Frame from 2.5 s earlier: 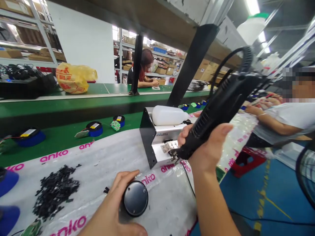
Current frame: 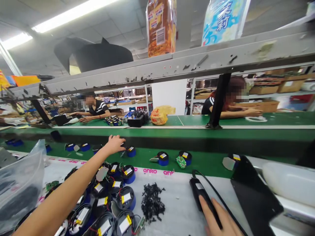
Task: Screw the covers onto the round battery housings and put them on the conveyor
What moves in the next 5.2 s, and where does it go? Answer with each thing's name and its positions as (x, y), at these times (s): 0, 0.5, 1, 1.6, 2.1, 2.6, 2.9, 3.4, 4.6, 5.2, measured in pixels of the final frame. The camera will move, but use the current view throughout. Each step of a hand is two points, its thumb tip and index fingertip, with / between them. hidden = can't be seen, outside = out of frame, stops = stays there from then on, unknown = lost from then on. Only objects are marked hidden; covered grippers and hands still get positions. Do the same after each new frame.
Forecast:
small black plastic piece: hidden hidden hidden hidden (183, 232) (190, 235) (183, 230) (181, 229) hidden hidden
left hand: (127, 146)/(127, 141) outside (164, 193)/(163, 187) (189, 230)/(189, 225) (186, 233)/(184, 226) (187, 229)/(189, 232) (186, 226)/outside (184, 225)/outside outside outside

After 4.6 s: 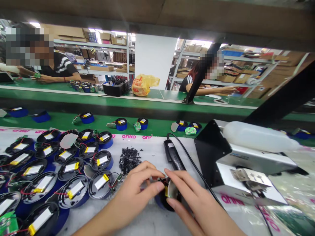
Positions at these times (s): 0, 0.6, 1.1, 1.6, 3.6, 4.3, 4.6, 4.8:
round blue battery housing: (166, 195) (165, 200) (167, 199) (167, 198) (167, 204) (167, 208) (166, 205) (165, 204)
round black cover: hidden hidden hidden hidden (214, 230) (193, 222) (170, 207) (169, 206)
left hand: (166, 186)/(170, 182) (173, 217)/(172, 184) (176, 193)/(174, 188) (165, 185)/(171, 182) (181, 204)/(168, 192) (176, 206)/(163, 197) (167, 197)/(165, 191) (164, 202)/(166, 190)
right hand: (174, 197)/(162, 174) (181, 216)/(177, 196) (181, 213)/(173, 194) (174, 207)/(166, 196) outside/(196, 213) (186, 234)/(187, 198) (170, 227)/(166, 190) (168, 220)/(164, 189)

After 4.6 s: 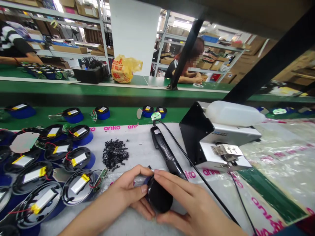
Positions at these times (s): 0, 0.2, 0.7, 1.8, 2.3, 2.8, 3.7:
black electric screwdriver: (168, 157) (168, 157) (168, 157) outside outside (246, 191) outside
left hand: (156, 185)/(154, 178) (153, 191)/(155, 177) (157, 204)/(158, 181) unknown
right hand: (161, 214)/(155, 179) (158, 206)/(153, 177) (159, 204)/(155, 178) unknown

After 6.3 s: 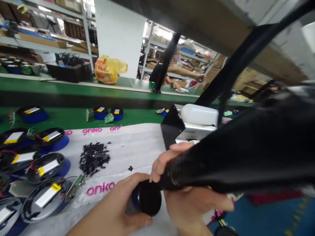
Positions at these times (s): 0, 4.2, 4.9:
black electric screwdriver: (236, 154) (153, 139) (167, 155)
round blue battery housing: hidden outside (146, 190)
left hand: (156, 230)/(158, 183) outside (126, 161)/(133, 163)
right hand: (255, 202)/(180, 144) (154, 148)/(149, 129) (148, 157)/(142, 158)

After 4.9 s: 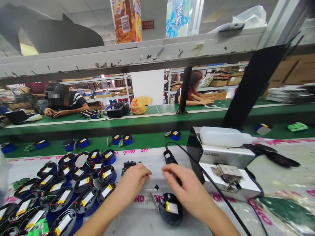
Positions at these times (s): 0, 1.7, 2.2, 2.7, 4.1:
round blue battery housing: (171, 208) (171, 208) (171, 208) (171, 208) (158, 194)
left hand: (151, 176)/(157, 180) (133, 189)/(143, 192) (130, 187)/(141, 190) (130, 182)/(141, 188) (147, 172)/(147, 172)

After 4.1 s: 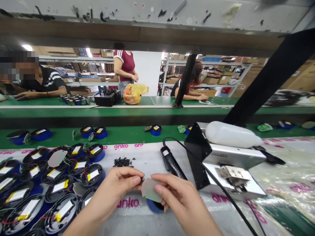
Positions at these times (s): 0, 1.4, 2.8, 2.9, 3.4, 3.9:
round blue battery housing: (157, 201) (158, 197) (160, 205) (161, 207) (160, 208) (161, 211)
left hand: (146, 178)/(145, 176) (152, 192)/(151, 172) (168, 201)/(169, 194) (169, 203)/(171, 196) (164, 235)/(169, 195) (164, 233)/(169, 201)
right hand: (156, 185)/(148, 180) (165, 198)/(153, 175) (176, 213)/(158, 191) (175, 212)/(157, 191) (169, 219)/(158, 204) (166, 218)/(155, 206)

